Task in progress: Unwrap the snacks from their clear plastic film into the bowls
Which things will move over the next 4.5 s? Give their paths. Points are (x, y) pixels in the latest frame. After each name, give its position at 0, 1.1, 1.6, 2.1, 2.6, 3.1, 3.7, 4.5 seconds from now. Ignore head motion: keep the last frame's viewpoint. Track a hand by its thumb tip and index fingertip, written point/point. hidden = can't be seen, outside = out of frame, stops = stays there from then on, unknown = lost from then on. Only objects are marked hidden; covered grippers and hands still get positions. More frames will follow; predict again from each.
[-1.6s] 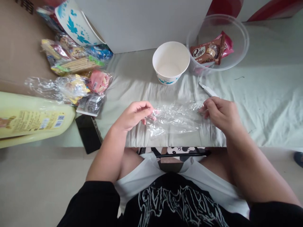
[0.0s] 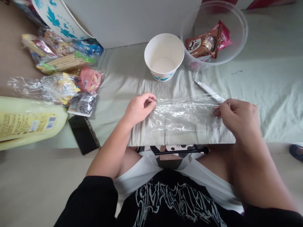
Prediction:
clear plastic film sheet: (183, 114) (184, 113) (173, 109) (167, 104) (166, 103) (174, 115) (147, 147) (181, 98)
left hand: (155, 103)/(156, 102) (158, 106)/(158, 107) (147, 98)/(145, 96) (138, 89)/(140, 90) (133, 92)/(139, 93) (155, 113)/(159, 111) (141, 139)/(147, 124) (170, 112)/(162, 90)

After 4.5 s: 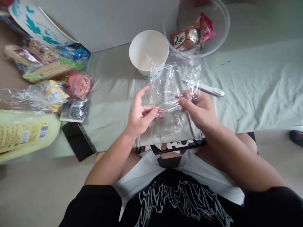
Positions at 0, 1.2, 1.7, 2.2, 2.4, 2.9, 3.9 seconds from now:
clear plastic film sheet: (170, 95) (160, 105) (160, 105) (162, 102) (161, 102) (161, 107) (160, 113)
left hand: (160, 110)/(151, 88) (145, 109)/(148, 109) (139, 93)/(142, 97) (151, 108)/(153, 104) (152, 104)/(153, 105) (144, 97)/(147, 96) (134, 99)/(146, 112)
right hand: (178, 99)/(189, 105) (173, 111)/(174, 110) (167, 109)/(170, 101) (172, 97)/(176, 103) (172, 101)/(174, 104) (176, 101)/(170, 101) (181, 99)/(175, 109)

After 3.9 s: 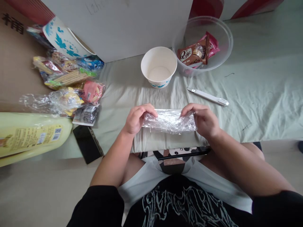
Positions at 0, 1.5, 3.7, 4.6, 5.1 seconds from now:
clear plastic film sheet: (169, 120) (170, 125) hidden (158, 77) (158, 77)
clear plastic film wrapper: (93, 93) (93, 93) (93, 93) (101, 93) (93, 88)
pink snack packet: (92, 93) (92, 93) (92, 93) (100, 94) (92, 88)
left hand: (146, 107)/(156, 118) (170, 124)/(174, 112) (172, 72)/(166, 73) (104, 85)/(101, 84) (94, 88)/(94, 83)
right hand: (189, 108)/(183, 117) (169, 125)/(166, 128) (179, 119)/(175, 118) (178, 119)/(174, 119) (175, 118)/(172, 118)

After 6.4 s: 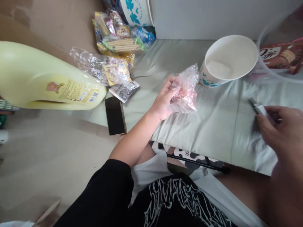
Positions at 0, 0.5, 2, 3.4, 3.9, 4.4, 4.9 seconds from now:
clear plastic film wrapper: (185, 90) (214, 117) (224, 103) (206, 105) (205, 107) (209, 111) (218, 109)
pink snack packet: (183, 96) (215, 110) (217, 105) (204, 110) (203, 110) (209, 113) (211, 109)
white utility knife: (266, 115) (220, 137) (232, 123) (251, 112) (264, 115) stops
left hand: (181, 83)/(183, 82) (216, 105)/(194, 114) (218, 112)/(206, 93) (197, 107)/(187, 95) (199, 111)/(195, 95) (178, 95)/(181, 87) (195, 110)/(193, 99)
right hand: (257, 113)/(256, 110) (205, 136)/(209, 124) (231, 120)/(211, 130) (242, 113)/(242, 107) (241, 118)/(244, 113) (238, 119)/(237, 122) (257, 112)/(254, 114)

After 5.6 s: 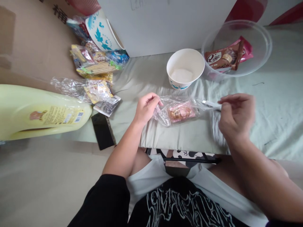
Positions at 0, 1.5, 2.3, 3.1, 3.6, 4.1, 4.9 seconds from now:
clear plastic film wrapper: (179, 110) (175, 120) (175, 125) (180, 126) (184, 120) (192, 116) (176, 98)
pink snack packet: (181, 113) (181, 114) (180, 115) (188, 111) (216, 106) (221, 88) (228, 60)
left hand: (161, 97)/(159, 103) (148, 100)/(149, 106) (161, 109)/(159, 98) (178, 103)/(167, 112) (163, 94)/(159, 101) (166, 96)/(162, 105) (169, 98)/(165, 105)
right hand: (226, 104)/(226, 101) (197, 128)/(201, 136) (186, 129)/(194, 134) (183, 130)/(189, 111) (225, 110)/(223, 101) unknown

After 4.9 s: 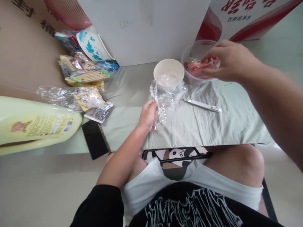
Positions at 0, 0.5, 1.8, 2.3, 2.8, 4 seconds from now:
clear plastic film wrapper: (166, 100) (155, 96) (163, 137) (189, 129) (180, 116) (183, 113)
right hand: (198, 74)/(200, 63) (193, 76)/(198, 64) (185, 119)/(178, 121) (207, 106)/(204, 111) unknown

